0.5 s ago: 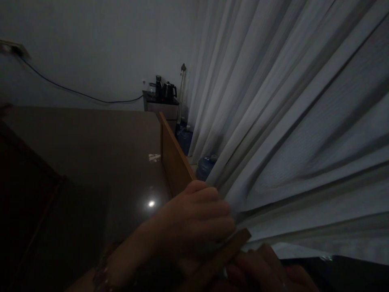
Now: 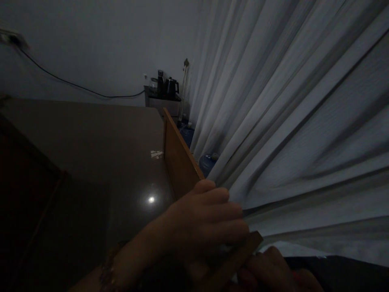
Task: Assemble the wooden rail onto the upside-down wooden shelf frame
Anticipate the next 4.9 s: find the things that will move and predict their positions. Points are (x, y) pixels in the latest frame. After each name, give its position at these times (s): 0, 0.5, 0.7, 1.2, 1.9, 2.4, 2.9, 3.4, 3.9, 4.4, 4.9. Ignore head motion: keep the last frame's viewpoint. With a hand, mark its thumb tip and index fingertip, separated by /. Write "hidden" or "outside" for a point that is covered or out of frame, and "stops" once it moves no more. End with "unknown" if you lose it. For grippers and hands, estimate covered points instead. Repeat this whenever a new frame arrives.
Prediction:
long wooden rail: (232, 264) (192, 286) outside outside outside outside outside outside outside outside outside
small metal hex key: hidden hidden hidden hidden hidden hidden hidden (259, 274) (255, 271) (251, 277) hidden
left hand: (244, 244)/(229, 238) (253, 250)/(229, 238) (264, 267)/(228, 238) (245, 249)/(227, 235) (250, 250)/(225, 234) (245, 241)/(228, 233) (244, 238)/(227, 232) (249, 244)/(227, 229) (253, 248)/(226, 232) (252, 249)/(226, 232) (250, 247)/(229, 232)

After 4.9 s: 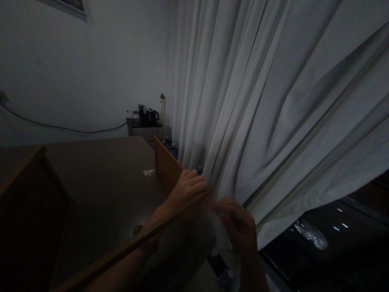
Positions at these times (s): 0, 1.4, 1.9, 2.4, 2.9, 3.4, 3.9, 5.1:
long wooden rail: (139, 240) (131, 245) (131, 244) (125, 247) stops
right hand: (221, 214)/(210, 207) (219, 211)/(219, 198) (228, 210)/(221, 214) (224, 224)/(211, 214) (222, 218)/(212, 210) (224, 217)/(219, 209) (223, 214)/(215, 205) (229, 208)/(226, 199)

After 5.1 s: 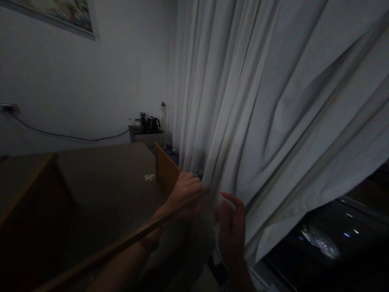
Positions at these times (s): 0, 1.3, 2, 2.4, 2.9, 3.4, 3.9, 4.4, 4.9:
right hand: (222, 206)/(220, 197) (214, 225)/(210, 214) (220, 202)/(214, 198) (216, 213)/(215, 208) (214, 206)/(210, 232) (213, 222)/(213, 218) (224, 203)/(222, 195) (216, 213)/(213, 203) (213, 212)/(209, 212)

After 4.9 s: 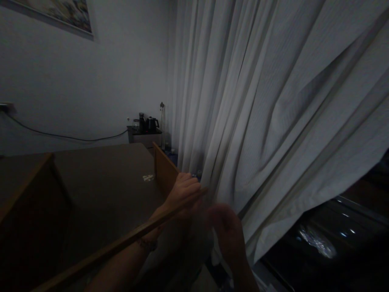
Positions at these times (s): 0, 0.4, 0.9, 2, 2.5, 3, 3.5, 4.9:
right hand: (211, 212)/(207, 212) (210, 217)/(204, 213) (219, 203)/(214, 196) (213, 208)/(209, 204) (212, 211)/(209, 224) (212, 207)/(211, 212) (215, 208)/(209, 213) (219, 210)/(206, 218)

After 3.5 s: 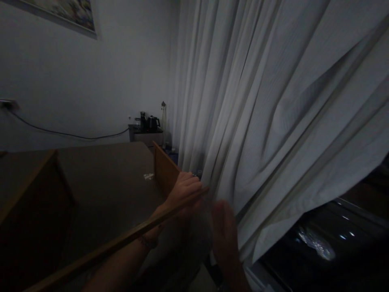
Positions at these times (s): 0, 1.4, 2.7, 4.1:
right hand: (215, 207)/(210, 212) (219, 209)/(206, 217) (215, 211)/(216, 205) (214, 213)/(213, 203)

